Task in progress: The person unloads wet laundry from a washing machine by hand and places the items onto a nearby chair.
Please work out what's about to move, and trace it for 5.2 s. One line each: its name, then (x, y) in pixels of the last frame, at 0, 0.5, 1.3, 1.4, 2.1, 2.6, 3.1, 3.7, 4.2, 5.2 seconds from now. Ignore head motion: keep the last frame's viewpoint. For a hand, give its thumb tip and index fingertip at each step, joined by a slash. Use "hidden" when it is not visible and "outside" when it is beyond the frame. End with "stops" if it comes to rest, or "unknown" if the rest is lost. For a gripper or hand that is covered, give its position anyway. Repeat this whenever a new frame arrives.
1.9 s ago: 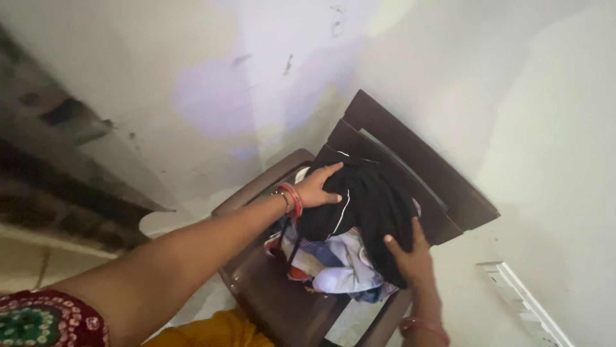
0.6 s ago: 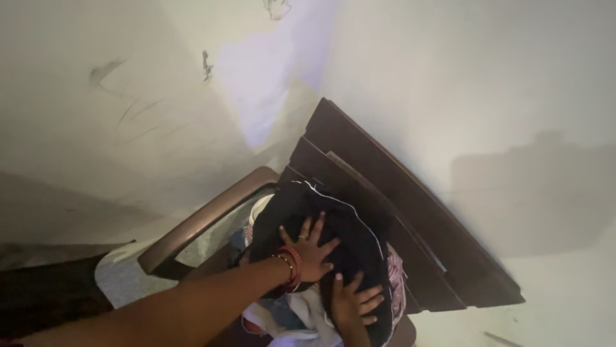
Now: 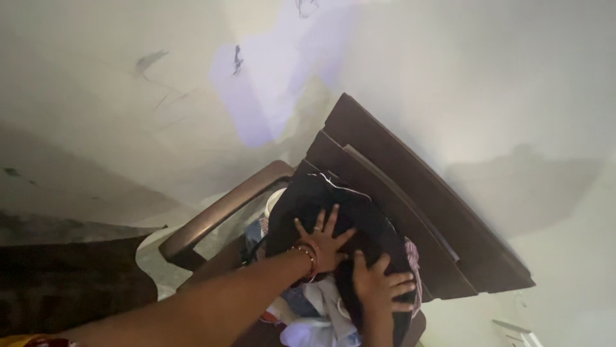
black garment with white piping: (342, 231) (341, 224) (340, 224) (341, 225) (343, 242) (329, 290) (329, 290) hidden hidden hidden
left hand: (346, 257)/(354, 229) (350, 252)/(355, 229) (350, 254)/(354, 230) (350, 254)/(355, 230) (348, 274)/(360, 237) (251, 338)/(255, 302) outside outside unknown
right hand: (359, 253)/(387, 256) (349, 257)/(380, 259) (351, 256)/(380, 256) (352, 255)/(380, 254) (358, 277)/(387, 265) (258, 335)/(285, 300) outside outside unknown

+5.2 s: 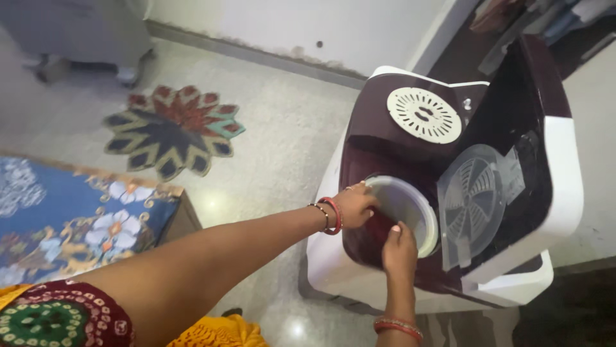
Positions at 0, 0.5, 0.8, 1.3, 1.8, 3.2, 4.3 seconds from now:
maroon garment: (379, 229) (379, 229) (379, 229) (389, 217) (395, 216) (403, 171) (419, 178)
left hand: (370, 214)/(378, 205) (388, 194)/(397, 195) (387, 192)/(397, 194) (382, 196)/(390, 198) (391, 201)/(403, 184) (429, 143)/(442, 143) (450, 166)/(463, 156)
right hand: (397, 226)/(401, 221) (410, 224)/(408, 221) (393, 207)/(389, 208) (369, 207)/(367, 210) (411, 200)/(407, 204) (439, 184)/(450, 183) (492, 138)/(477, 144)

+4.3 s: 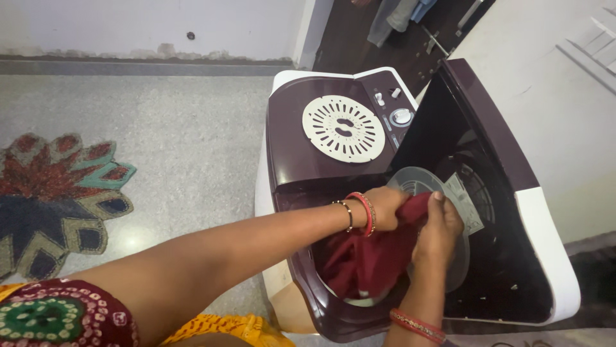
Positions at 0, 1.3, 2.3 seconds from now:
maroon garment: (375, 249) (365, 239) (378, 234)
left hand: (403, 227)/(410, 205) (398, 191)/(411, 179) (410, 179)/(425, 173)
right hand: (439, 193)/(424, 198) (372, 244)/(406, 209) (436, 200)/(443, 190)

